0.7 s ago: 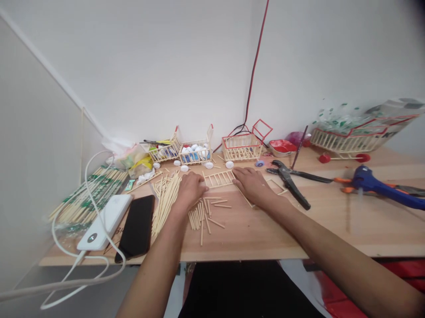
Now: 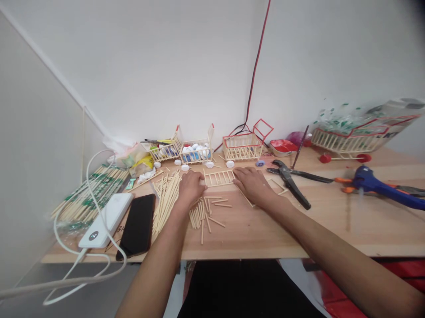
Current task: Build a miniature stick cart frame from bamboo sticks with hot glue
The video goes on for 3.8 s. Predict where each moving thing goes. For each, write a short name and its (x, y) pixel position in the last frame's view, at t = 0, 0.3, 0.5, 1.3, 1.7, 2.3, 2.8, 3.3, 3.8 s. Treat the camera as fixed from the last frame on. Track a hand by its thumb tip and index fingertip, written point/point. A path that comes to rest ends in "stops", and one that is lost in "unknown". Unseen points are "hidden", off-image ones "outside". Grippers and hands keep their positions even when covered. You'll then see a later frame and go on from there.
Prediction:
ladder-shaped bamboo stick panel: (219, 178) (220, 178) (219, 178) (220, 178) (222, 177) (221, 178) (228, 172) (238, 161) (238, 161)
left hand: (205, 187)/(204, 180) (204, 187)/(204, 180) (204, 187)/(203, 180) (204, 184)/(204, 184) (205, 184)/(204, 185) (203, 179)/(203, 186) (208, 178)/(212, 179) (211, 178)/(212, 172) (212, 179)/(215, 174)
right hand: (235, 179)/(233, 174) (235, 179)/(233, 175) (235, 180)/(233, 175) (237, 178)/(233, 176) (244, 173)/(235, 168) (239, 176)/(240, 178) (246, 171)/(247, 174) (258, 163)/(257, 165) (258, 162)/(256, 164)

